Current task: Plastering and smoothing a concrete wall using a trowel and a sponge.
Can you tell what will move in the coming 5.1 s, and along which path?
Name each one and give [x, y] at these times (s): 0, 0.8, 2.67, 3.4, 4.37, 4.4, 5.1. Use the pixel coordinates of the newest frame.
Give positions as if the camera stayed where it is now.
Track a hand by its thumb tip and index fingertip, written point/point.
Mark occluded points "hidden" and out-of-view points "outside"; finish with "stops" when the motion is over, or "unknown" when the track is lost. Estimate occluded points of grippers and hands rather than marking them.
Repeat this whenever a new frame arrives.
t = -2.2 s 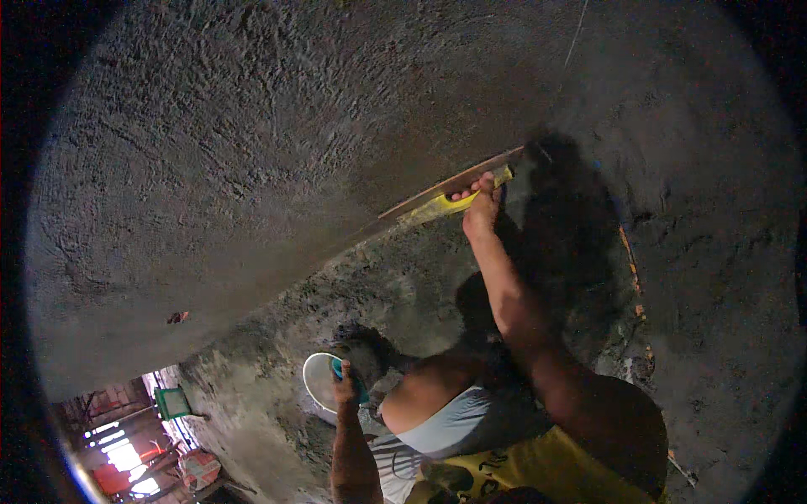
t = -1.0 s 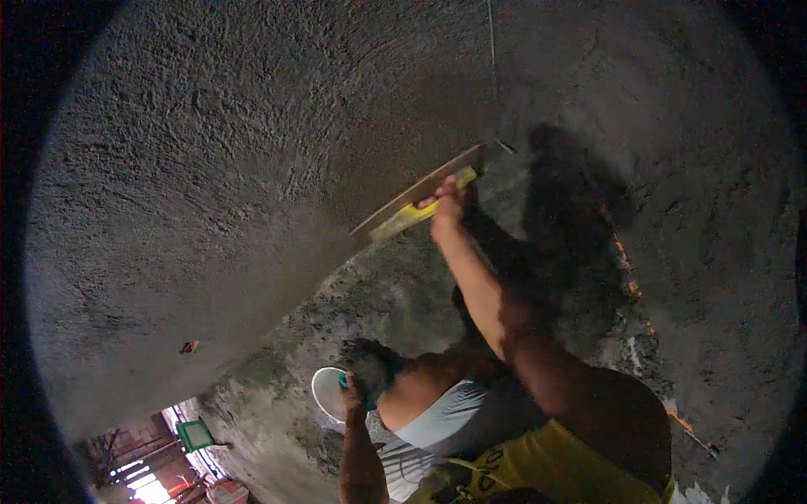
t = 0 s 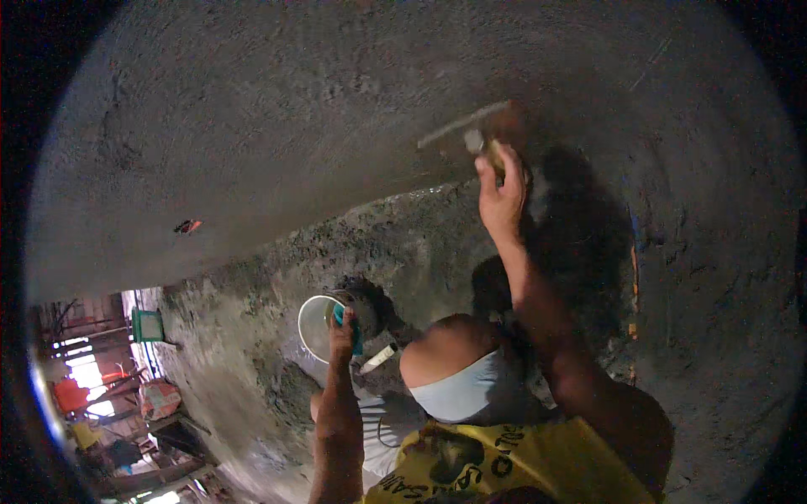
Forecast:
wooden float trowel with yellow handle: [479, 141] [507, 172] [510, 187] [535, 242] stops
teal sponge: [348, 326] [345, 327] [338, 323] [336, 305] [348, 290] [349, 284] [335, 314]
thin white guide string: [651, 64] [651, 64] [651, 64] [625, 29] hidden hidden [621, 52]
left hand: [350, 311]/[344, 308] [343, 315]/[337, 312] [344, 320]/[334, 306] [330, 319]/[320, 320] [353, 287]/[345, 285] [352, 289]/[345, 287] [344, 308]/[329, 299]
right hand: [484, 161]/[497, 148] [520, 174]/[514, 176] [523, 204]/[534, 197] [534, 167]/[538, 164] [576, 149]/[580, 153] [571, 149]/[575, 157] [567, 148]/[562, 144]

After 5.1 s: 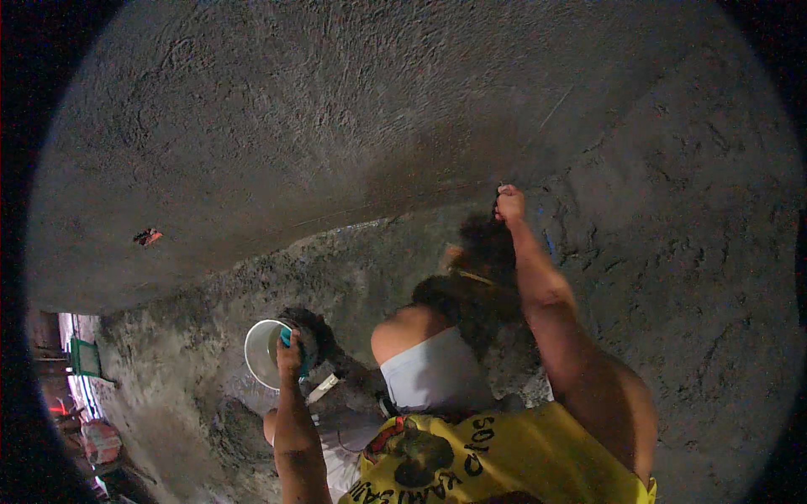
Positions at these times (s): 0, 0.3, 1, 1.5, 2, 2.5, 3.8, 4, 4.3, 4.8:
wooden float trowel with yellow handle: [474, 276] [474, 276] [474, 276] [461, 276] [448, 277] [506, 173] [504, 181] [457, 204] [459, 204] [395, 196]
teal sponge: [293, 345] [289, 351] [303, 346] [302, 346] [271, 357] [274, 365] [487, 199] [445, 231] [390, 246] [259, 344]
thin white guide string: [552, 111] [551, 104] [566, 113] [480, 154] stops
left hand: [302, 340]/[287, 332] [298, 340]/[290, 335] [304, 330]/[291, 333] [300, 331]/[291, 336] [284, 355]/[280, 352] [253, 357]/[266, 350] [485, 198]/[486, 175] [455, 226]/[449, 210] [405, 245]/[393, 222] [275, 333]/[268, 322]
right hand: [503, 193]/[499, 191] [503, 196]/[498, 194] [515, 197]/[511, 193] [456, 248]/[454, 243] [471, 281]/[476, 265] [495, 176]/[503, 174] [513, 179]/[515, 178] [498, 196]/[494, 200] [512, 190]/[507, 189] [462, 187]/[455, 189]

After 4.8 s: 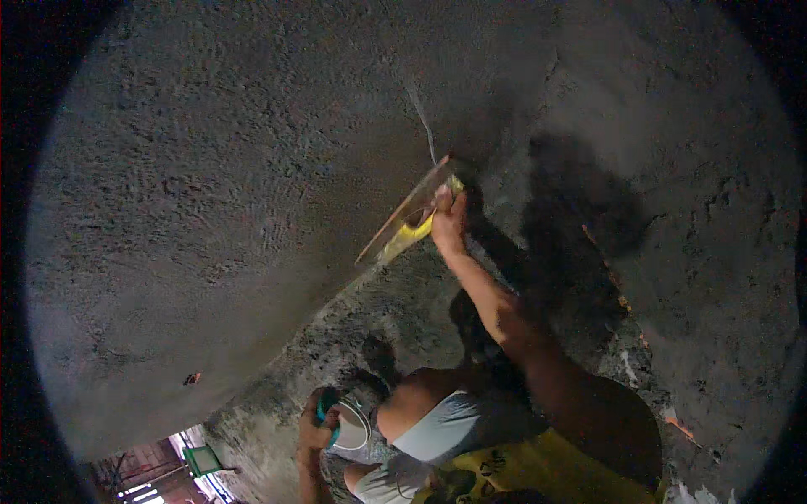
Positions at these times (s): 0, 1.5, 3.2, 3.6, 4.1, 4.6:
wooden float trowel with yellow handle: [410, 215] [472, 160] [542, 52] [480, 82] [498, 72] [549, 70]
teal sponge: [328, 415] [288, 460] [307, 424] [261, 442] [295, 430] [354, 381]
left hand: [338, 402]/[332, 391] [292, 443]/[288, 434] [289, 439]/[281, 424] [274, 433]/[276, 422] [298, 421]/[299, 409] [348, 384]/[348, 366]
right hand: [469, 178]/[464, 182] [531, 136]/[523, 134] outside/[530, 2] [517, 40]/[523, 43] [539, 40]/[540, 40] [546, 16]/[549, 24]

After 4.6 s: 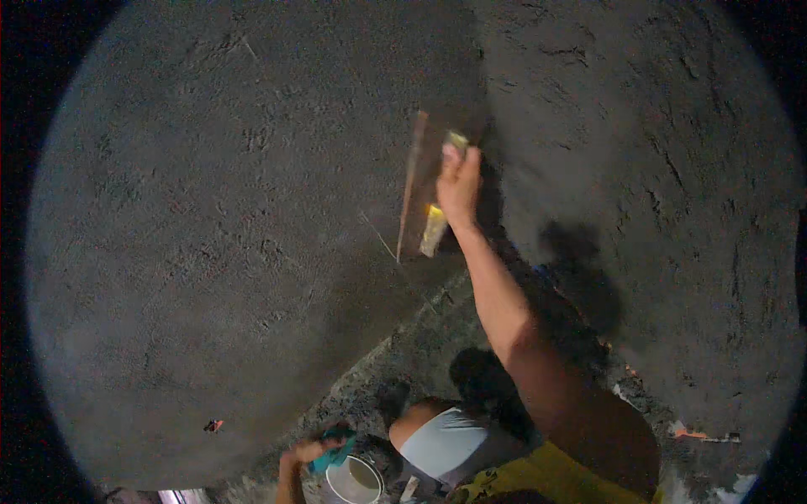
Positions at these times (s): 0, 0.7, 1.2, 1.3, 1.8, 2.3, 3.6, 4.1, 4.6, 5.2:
wooden float trowel with yellow handle: [439, 189] [426, 201] [405, 153] [398, 105] [414, 118] [424, 140] [438, 190] [426, 213] [461, 178] [416, 233]
teal sponge: [333, 452] [338, 392] [299, 449] [305, 453] [298, 487] [314, 497] outside outside [287, 495] outside
left hand: [328, 453]/[326, 442] [350, 379]/[335, 363] [297, 447]/[299, 439] [302, 443]/[302, 434] [298, 465]/[295, 459] [318, 486]/[315, 478] [308, 494]/[304, 488] [308, 502]/[307, 497] [292, 477]/[296, 470] outside
right hand: [429, 155]/[435, 158] [428, 179]/[437, 170] [410, 127]/[421, 121] [397, 86]/[409, 83] [425, 87]/[427, 89] [439, 114]/[440, 119] [469, 165]/[461, 169] [454, 188]/[450, 186] [487, 150]/[500, 152] [447, 207]/[443, 213]

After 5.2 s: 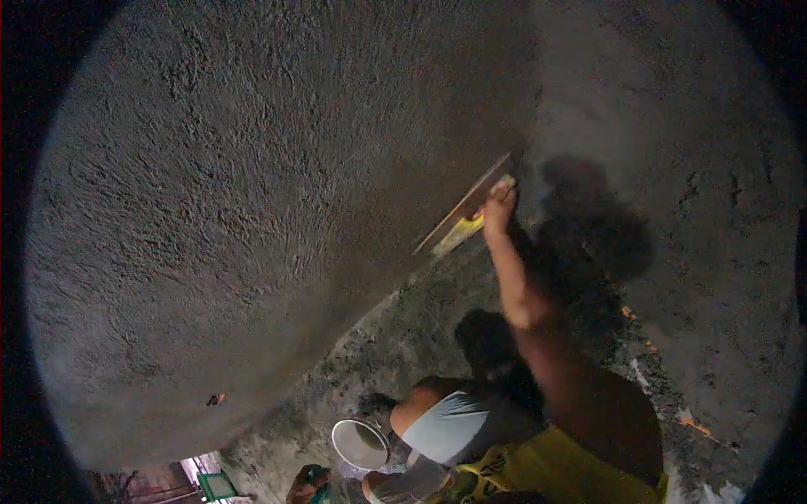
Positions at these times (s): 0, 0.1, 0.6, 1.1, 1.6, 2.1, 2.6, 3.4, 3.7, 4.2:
wooden float trowel with yellow handle: [465, 208] [470, 220] [415, 247] [443, 213] [459, 224] [469, 235] [481, 208] [416, 258] [422, 235] [428, 254]
teal sponge: [317, 483] [324, 472] [310, 469] [306, 491] [323, 458] [343, 433] [334, 466] outside outside [342, 482]
left hand: [315, 467]/[318, 460] [324, 456]/[328, 449] [324, 459]/[320, 443] [307, 483]/[301, 472] [330, 455]/[318, 440] [343, 432]/[339, 419] [318, 465]/[318, 455] outside outside [330, 492]/[328, 479]
right hand: [499, 185]/[493, 189] [511, 189]/[506, 193] [476, 208]/[472, 208] [469, 196]/[459, 203] [499, 200]/[491, 204] [500, 209]/[496, 210] [478, 212]/[474, 210] [449, 238]/[457, 233] [444, 225]/[440, 226] [433, 238]/[428, 243]

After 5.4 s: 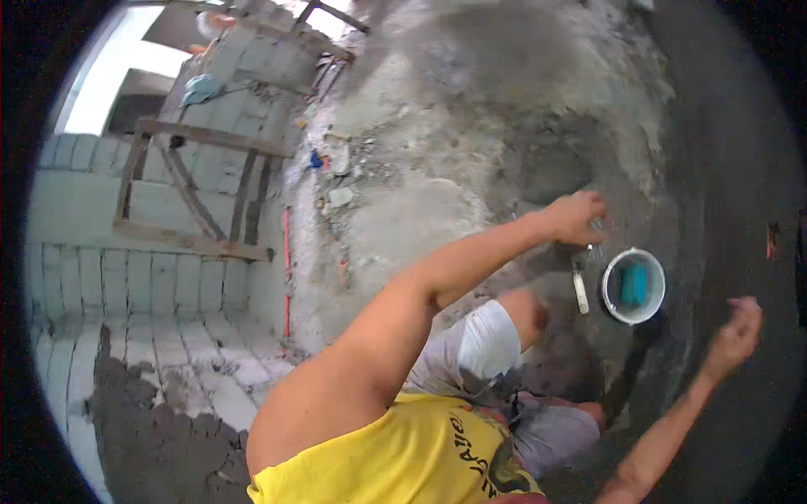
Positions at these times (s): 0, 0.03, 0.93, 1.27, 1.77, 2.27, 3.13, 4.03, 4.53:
claw hammer with wooden handle: [338, 136] [338, 136] [338, 136] [338, 136] [338, 136] [338, 136] [324, 120] [307, 233] hidden
left hand: [603, 243]/[605, 220] [588, 246]/[590, 223] [340, 273]/[353, 288] [267, 198]/[281, 208] [292, 163]/[295, 171] [304, 152]/[301, 155] [325, 130]/[322, 135] [541, 151]/[544, 153] [619, 320]/[605, 315]
right hand: [739, 305]/[739, 302] [725, 303]/[728, 291] [582, 253]/[584, 263] [380, 61]/[389, 69] [414, 68]/[427, 66] [344, 130]/[344, 133] [337, 117]/[337, 120] [306, 207]/[306, 210] [325, 256]/[327, 250]

